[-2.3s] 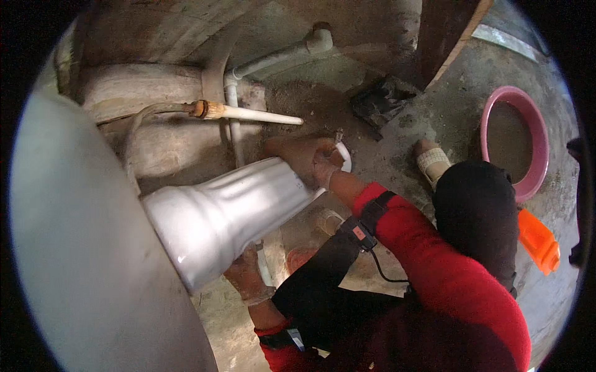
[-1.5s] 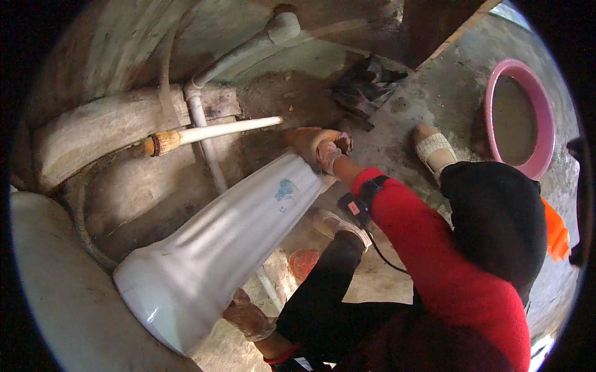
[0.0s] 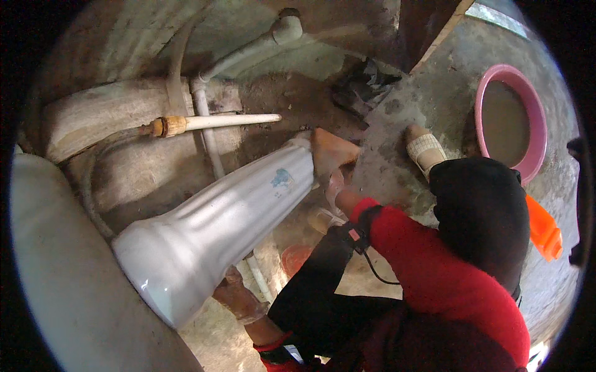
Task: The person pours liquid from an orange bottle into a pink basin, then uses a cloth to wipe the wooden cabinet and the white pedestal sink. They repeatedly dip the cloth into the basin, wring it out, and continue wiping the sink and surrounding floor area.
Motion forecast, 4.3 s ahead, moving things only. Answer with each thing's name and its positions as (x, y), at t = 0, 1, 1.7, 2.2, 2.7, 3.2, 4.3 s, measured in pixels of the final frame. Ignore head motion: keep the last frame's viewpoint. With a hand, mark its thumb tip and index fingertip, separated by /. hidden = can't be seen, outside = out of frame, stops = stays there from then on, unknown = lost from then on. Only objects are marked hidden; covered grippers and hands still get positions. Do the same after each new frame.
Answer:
orange-brown cleaning cloth: (331, 153) (338, 161) (296, 121) (314, 129) (322, 158) (306, 131) (301, 233)
left hand: (227, 266)/(202, 258) (223, 266)/(206, 262) (238, 291)/(203, 272) (228, 260)/(212, 252) (232, 220)/(211, 226) (376, 228)/(374, 214) (299, 226)/(287, 214)
right hand: (314, 169)/(312, 164) (327, 187)/(327, 179) (293, 134)/(291, 131) (330, 174)/(328, 170) (305, 183)/(303, 179) (315, 178)/(313, 170) (361, 288)/(342, 274)

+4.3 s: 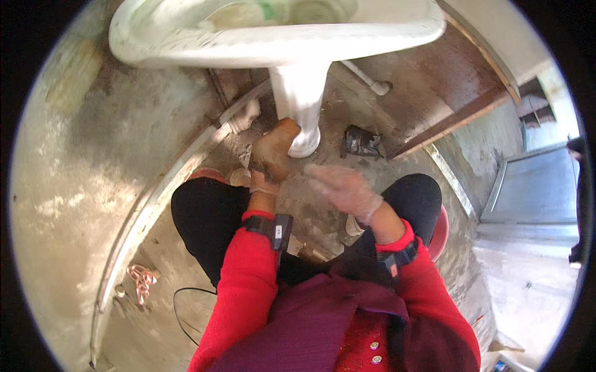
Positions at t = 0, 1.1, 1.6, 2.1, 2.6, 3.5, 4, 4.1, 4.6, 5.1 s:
orange-brown cleaning cloth: (274, 151) (288, 109) (285, 108) (281, 128) (265, 126) (286, 136) (279, 138) (284, 139) (282, 141) (288, 146)
left hand: (284, 144)/(282, 133) (296, 102)/(293, 97) (305, 95)/(304, 90) (295, 105)/(301, 101) (273, 125)/(274, 121) (297, 128)/(298, 126) (293, 135)/(288, 137) (297, 141)/(291, 145) (303, 155)/(298, 155) (316, 161)/(314, 162)
right hand: (317, 187)/(313, 170) (355, 151)/(352, 144) (351, 160)/(346, 153) (340, 162)/(336, 155) (341, 167)/(339, 161) (332, 170)/(325, 163) (331, 171)/(325, 166) (331, 171)/(324, 166) (328, 172)/(321, 164) (335, 170)/(331, 163)

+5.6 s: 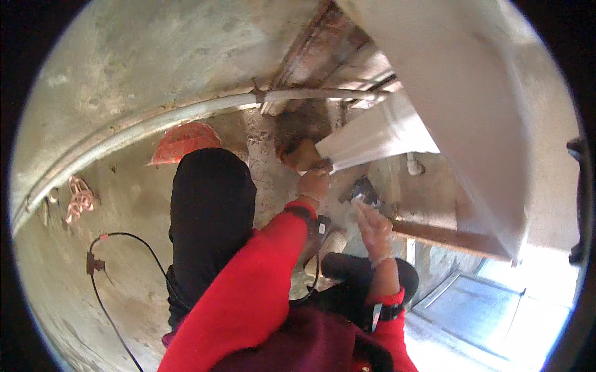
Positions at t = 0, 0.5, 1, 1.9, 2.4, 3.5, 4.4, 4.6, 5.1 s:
orange-brown cleaning cloth: (302, 155) (378, 195) (422, 212) (407, 159) (408, 167) (405, 162) (385, 144) (387, 147) (392, 157)
left hand: (326, 176)/(326, 173) (377, 213)/(374, 216) (359, 201)/(365, 202) (349, 204)/(356, 202) (347, 199)/(351, 197) (351, 203)/(352, 198) (348, 196)/(351, 191) (347, 197)/(352, 191) (353, 199)/(357, 191)
right hand: (356, 217)/(356, 205) (343, 214)/(350, 204) (431, 221)/(436, 212) (407, 156)/(408, 157) (410, 156)/(408, 158) (404, 125)/(405, 125) (385, 93)/(383, 96) (383, 99)/(381, 102) (384, 123)/(385, 123)

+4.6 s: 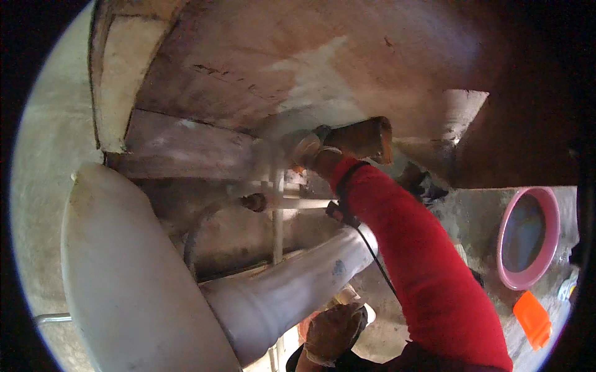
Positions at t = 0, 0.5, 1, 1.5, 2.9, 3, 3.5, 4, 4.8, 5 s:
orange-brown cleaning cloth: (352, 140) (364, 139) (360, 135) (377, 133) (266, 180) (262, 196) (232, 173) (267, 181) (303, 173) (279, 170)
left hand: (357, 317)/(358, 305) (356, 323)/(354, 311) (359, 321)/(358, 308) (357, 328)/(359, 314) (362, 328)/(360, 320) (364, 329)/(363, 321) (368, 330)/(369, 317) (371, 330)/(367, 319) (361, 329)/(359, 318) (358, 326)/(356, 318)
right hand: (286, 154)/(291, 154) (316, 155)/(317, 149) (332, 143)/(330, 134) (359, 153)/(358, 145) (256, 208)/(223, 186) (265, 206)/(238, 187) (223, 222)/(193, 192) (270, 180)/(264, 159) (295, 170)/(294, 163) (269, 188)/(264, 182)

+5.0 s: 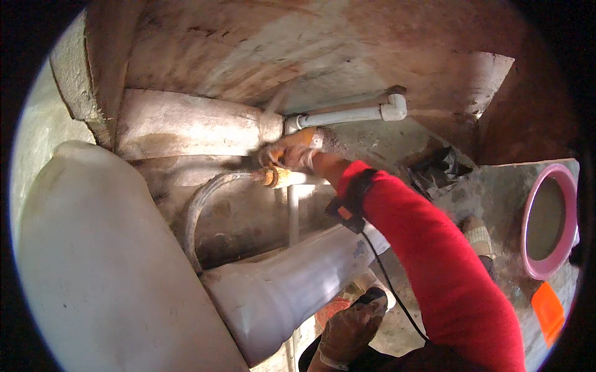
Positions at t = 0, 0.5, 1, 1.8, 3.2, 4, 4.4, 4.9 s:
orange-brown cleaning cloth: (293, 147) (287, 146) (320, 149) (370, 133) (534, 216) (553, 228) (540, 211) (537, 216)
left hand: (380, 315)/(378, 306) (373, 318)/(369, 313) (376, 317)/(372, 308) (379, 315)/(381, 301) (416, 274)/(415, 262) unknown
right hand: (283, 166)/(278, 160) (281, 135)/(279, 117) (283, 169)/(279, 168) (370, 127)/(363, 116) (548, 203)/(531, 156) (556, 237)/(562, 222) (537, 229)/(538, 218) (534, 240)/(534, 227)

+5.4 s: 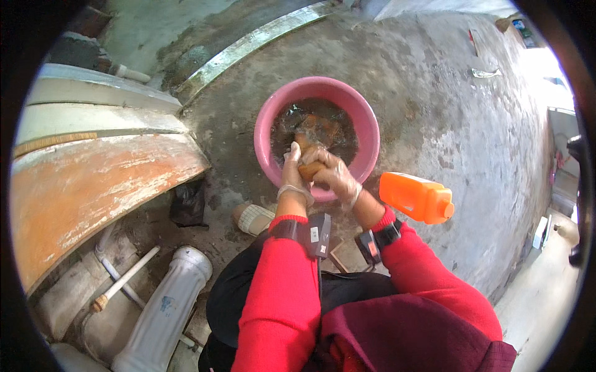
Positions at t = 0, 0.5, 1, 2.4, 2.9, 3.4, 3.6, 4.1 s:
orange-brown cleaning cloth: (312, 147) (317, 151) (317, 151) (312, 156) (306, 137) (305, 145) (313, 151) (302, 138)
left hand: (295, 145)/(304, 148) (303, 145)/(312, 150) (297, 142)/(289, 153) (299, 137)/(318, 141) (299, 143)/(283, 143) (292, 139)/(308, 136) (296, 131)/(306, 133) (294, 140)/(279, 147)
right hand: (312, 177)/(307, 167) (322, 127)/(329, 133) (316, 153)/(314, 148) (301, 171)/(303, 163) (332, 151)/(326, 142) (290, 177)/(303, 175) (311, 127)/(318, 132) (323, 149)/(318, 140)

